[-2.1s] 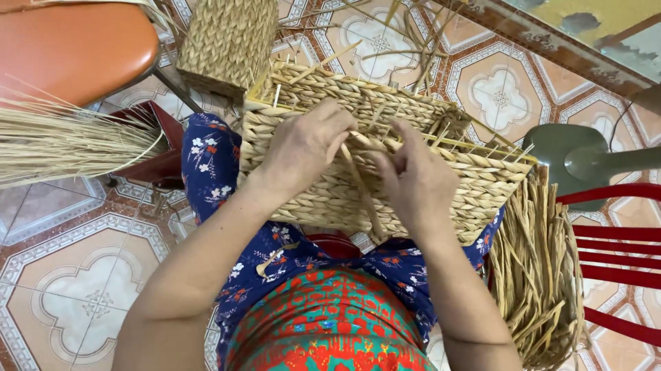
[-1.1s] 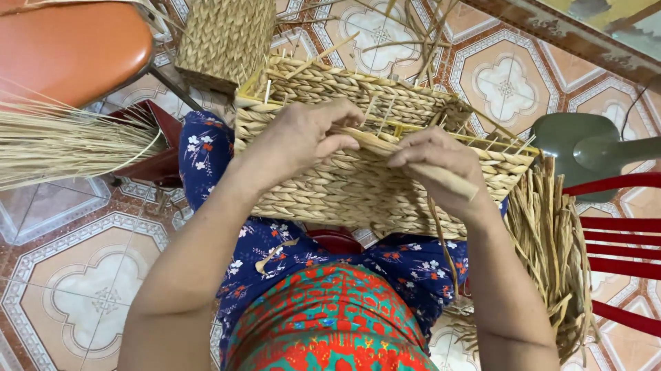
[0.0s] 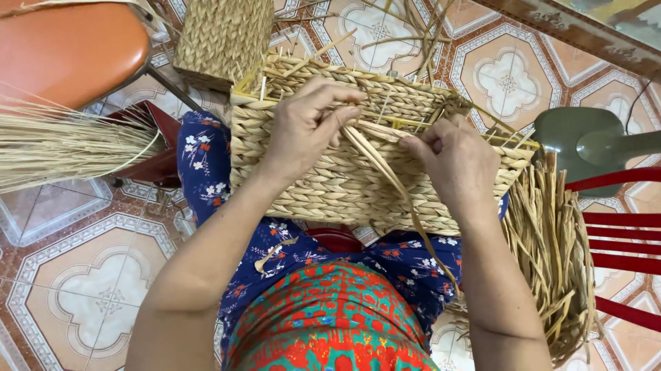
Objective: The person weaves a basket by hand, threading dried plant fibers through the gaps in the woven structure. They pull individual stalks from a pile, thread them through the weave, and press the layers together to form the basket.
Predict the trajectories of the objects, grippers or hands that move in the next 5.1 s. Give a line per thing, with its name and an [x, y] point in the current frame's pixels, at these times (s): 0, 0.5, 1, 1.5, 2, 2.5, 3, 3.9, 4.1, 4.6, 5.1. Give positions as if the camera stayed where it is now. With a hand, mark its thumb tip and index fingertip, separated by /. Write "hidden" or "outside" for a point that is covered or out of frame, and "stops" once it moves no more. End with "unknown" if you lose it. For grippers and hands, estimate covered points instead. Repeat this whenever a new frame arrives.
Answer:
long tapered dried stalk: [405, 196] [398, 153] [461, 129] [450, 153] [411, 143] [408, 158] [419, 213] [426, 189] stops
left hand: [353, 114]/[358, 109] [357, 122]/[356, 118] [363, 127]/[362, 117] [374, 128]/[367, 122] [372, 113]/[374, 105] [377, 132]/[376, 120] [387, 163]/[374, 150] [369, 136]/[370, 92] [375, 137]/[377, 84] [359, 120]/[359, 82] [318, 52]/[331, 30]
right hand: [405, 144]/[428, 145] [400, 166]/[405, 157] [400, 146]/[401, 126] [391, 151]/[397, 140] [418, 151]/[431, 151] [416, 171]/[422, 162] [391, 137]/[389, 129] [423, 123]/[412, 119] [423, 129]/[409, 120] [429, 122]/[419, 120] [428, 122]/[420, 119]

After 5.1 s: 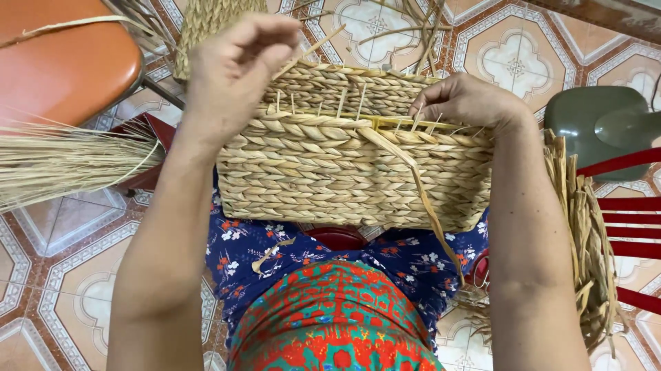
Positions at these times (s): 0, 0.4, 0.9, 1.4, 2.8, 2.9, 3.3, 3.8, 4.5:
left hand: [292, 58]/[302, 35] [255, 104]/[257, 97] [342, 163]/[345, 153] [357, 202]/[364, 192] [350, 211]/[359, 204] [350, 211]/[359, 203] [355, 188]/[366, 178] [407, 143]/[404, 126] [405, 134]/[401, 123]
right hand: [420, 117]/[411, 115] [419, 119]/[410, 116] [419, 122]/[410, 116] [416, 123]/[408, 116] [415, 123]/[408, 117] [415, 124]/[409, 117] [418, 120]/[409, 119] [423, 115]/[414, 113] [425, 94]/[418, 89]

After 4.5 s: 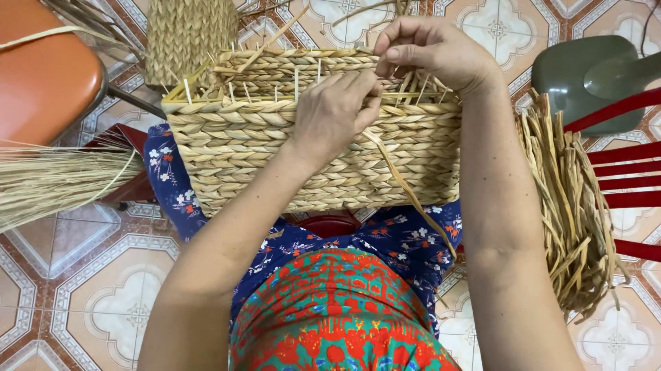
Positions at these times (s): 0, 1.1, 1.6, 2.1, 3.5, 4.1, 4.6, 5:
long tapered dried stalk: [395, 173] [395, 173] [348, 141] [370, 153] [380, 163] stops
thick dried stalk: hidden hidden hidden hidden hidden [601, 98] [387, 197] [371, 129]
left hand: [374, 101]/[367, 90] [329, 115]/[331, 103] [328, 141]/[332, 128] [310, 125]/[297, 103] [245, 128]/[246, 124] [284, 160]/[286, 149] [359, 200]/[361, 190] [301, 145]/[300, 131]
right hand: [387, 55]/[380, 52] [415, 8]/[409, 13] [372, 145]/[362, 116] [373, 121]/[375, 116] [574, 176]/[573, 169] [612, 166]/[613, 160] [433, 216]/[439, 184] [388, 149]/[398, 138]

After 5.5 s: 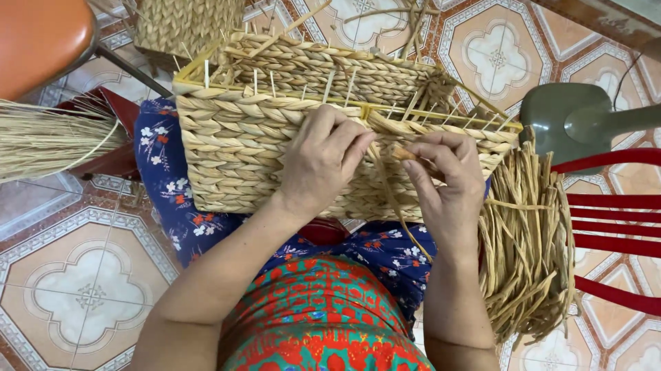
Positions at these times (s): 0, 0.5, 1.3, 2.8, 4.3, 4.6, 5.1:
thick dried stalk: [398, 151] [400, 132] [462, 184] [376, 206] [390, 155] [409, 199] [439, 115]
left hand: [371, 140]/[362, 134] [361, 131]/[354, 113] [353, 122]/[350, 109] [349, 123]/[348, 103] [328, 149]/[360, 120] [371, 134]/[371, 118] [369, 114]/[368, 103]
right hand: [407, 160]/[415, 146] [408, 140]/[416, 128] [373, 112]/[387, 115] [364, 137]/[370, 106] [374, 184]/[387, 169] [454, 149]/[456, 134] [387, 126]/[393, 121]

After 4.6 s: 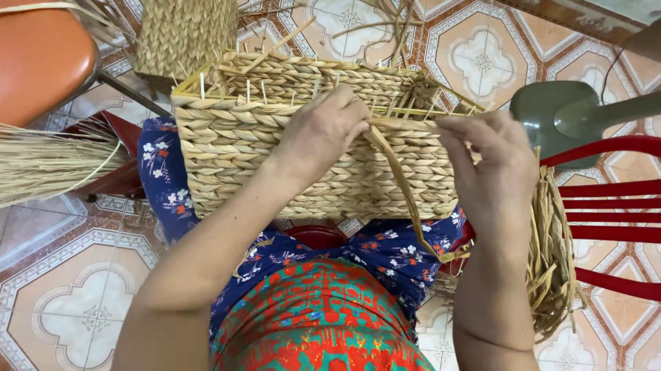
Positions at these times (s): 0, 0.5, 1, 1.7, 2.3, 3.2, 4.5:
thick dried stalk: [405, 191] [427, 109] [409, 127] [403, 129] [450, 125] [415, 130] [458, 113]
left hand: [364, 132]/[363, 117] [361, 113]/[359, 102] [373, 122]/[380, 116] [389, 136]/[387, 120] [367, 121]/[376, 104] [394, 118]/[397, 109] [393, 121]/[394, 109]
right hand: [441, 139]/[442, 125] [378, 124]/[384, 118] [420, 134]/[431, 127] [409, 138]/[406, 119] [394, 123]/[396, 108] [424, 141]/[436, 145] [411, 129]/[415, 114]

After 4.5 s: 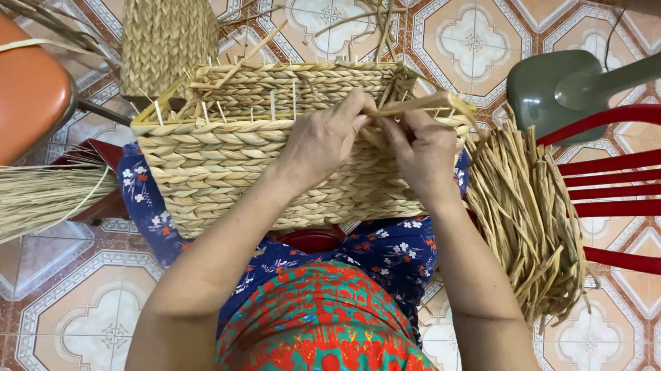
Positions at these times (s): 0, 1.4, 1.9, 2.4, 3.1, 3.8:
thick dried stalk: [429, 101] [406, 150] [437, 123] [415, 128] [415, 126] [516, 175]
left hand: [364, 117]/[363, 105] [368, 133]/[388, 106] [374, 121]/[376, 110] [388, 125]/[395, 116] [388, 116]/[401, 107] [397, 120]/[400, 111]
right hand: [385, 122]/[386, 107] [424, 165]/[426, 153] [408, 121]/[411, 92] [424, 135]/[436, 112] [422, 158]/[438, 149] [419, 127]/[418, 107]

